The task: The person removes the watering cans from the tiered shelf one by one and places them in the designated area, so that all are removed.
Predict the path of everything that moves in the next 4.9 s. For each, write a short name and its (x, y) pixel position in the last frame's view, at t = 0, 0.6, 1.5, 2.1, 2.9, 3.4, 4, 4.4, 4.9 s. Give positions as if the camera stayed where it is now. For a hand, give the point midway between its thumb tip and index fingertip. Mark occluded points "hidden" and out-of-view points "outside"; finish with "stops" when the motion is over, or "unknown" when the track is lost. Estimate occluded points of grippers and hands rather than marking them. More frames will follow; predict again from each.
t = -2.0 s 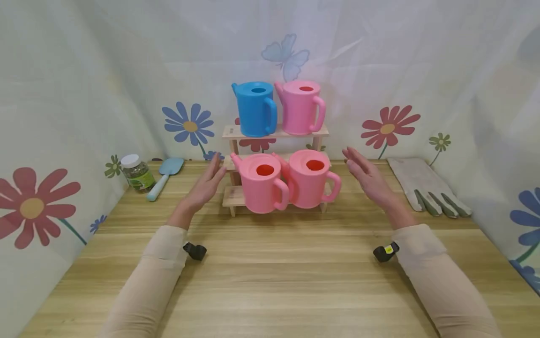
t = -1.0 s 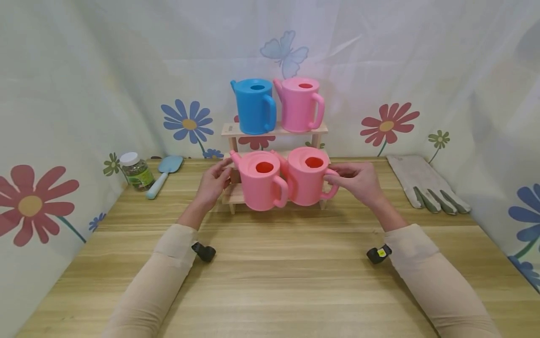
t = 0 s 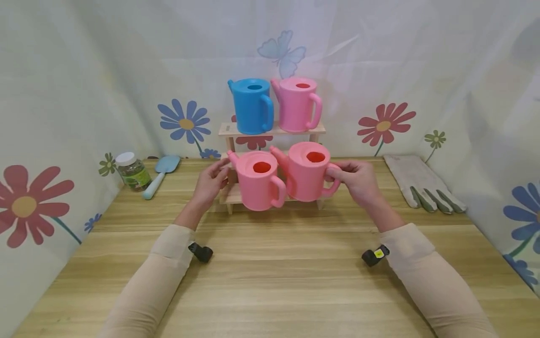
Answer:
coral pink watering can: (307, 172) (331, 153) (364, 148) (344, 167) (339, 162) (335, 159) stops
right hand: (321, 167) (349, 152) (374, 148) (349, 162) (340, 161) (338, 157) (337, 156) (333, 142) (287, 164)

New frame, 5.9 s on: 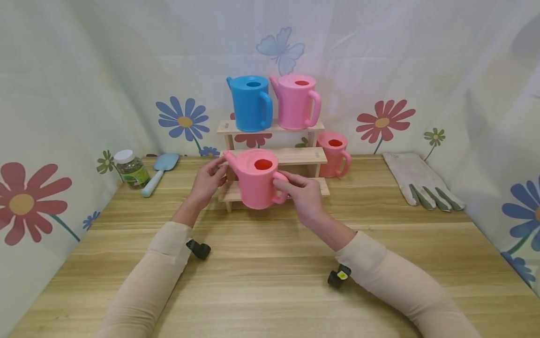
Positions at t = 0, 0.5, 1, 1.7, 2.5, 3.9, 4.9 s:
coral pink watering can: (257, 178) (261, 182) (288, 150) (369, 118) (372, 147) (357, 156) (357, 156)
right hand: (272, 175) (274, 175) (308, 145) (385, 116) (376, 145) (372, 148) (316, 152)

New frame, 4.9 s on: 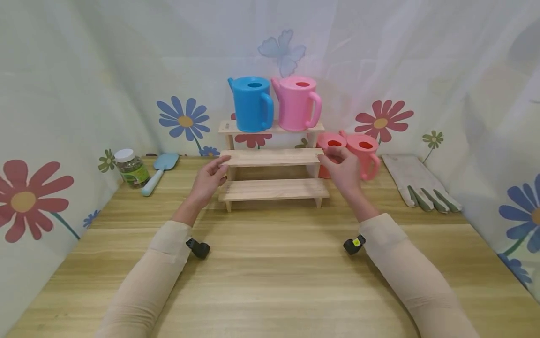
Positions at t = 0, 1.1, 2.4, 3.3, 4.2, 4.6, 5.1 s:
light pink watering can: (296, 103) (295, 102) (317, 105) (353, 136) (358, 172) (351, 184) (346, 181)
right hand: (316, 153) (305, 94) (326, 101) (361, 146) (364, 184) (356, 190) (353, 188)

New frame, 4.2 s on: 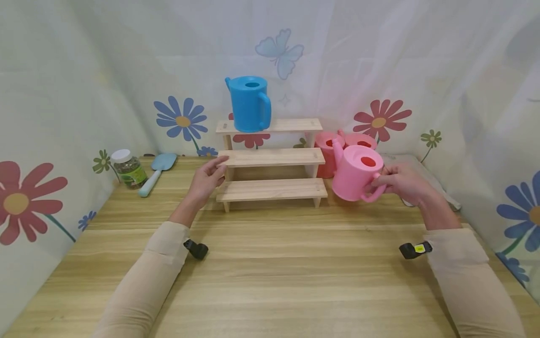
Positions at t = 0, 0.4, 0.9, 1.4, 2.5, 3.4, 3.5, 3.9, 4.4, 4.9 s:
light pink watering can: (356, 173) (347, 184) (341, 182) stops
right hand: (362, 184) (354, 190) (351, 188) (347, 186) (347, 182) (352, 179) (354, 174) (349, 160) (306, 159) (281, 136)

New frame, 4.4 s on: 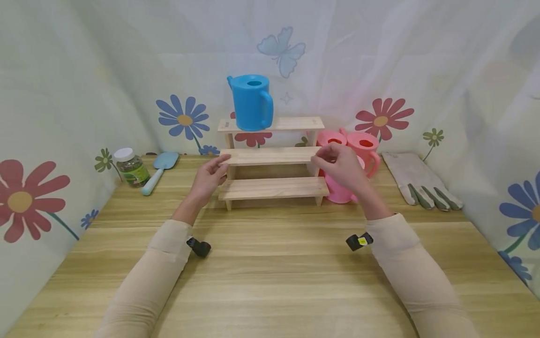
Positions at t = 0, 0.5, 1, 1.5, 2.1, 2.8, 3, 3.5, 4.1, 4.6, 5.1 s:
blue watering can: (251, 102) (251, 102) (251, 103) (251, 104) (252, 103) (276, 101) (296, 113) (346, 126) (386, 141) (402, 141) (401, 163)
right hand: (308, 157) (284, 135) (266, 104) (257, 99) (259, 96) (289, 98) (311, 107) (362, 124) (400, 137) (413, 154) (414, 173)

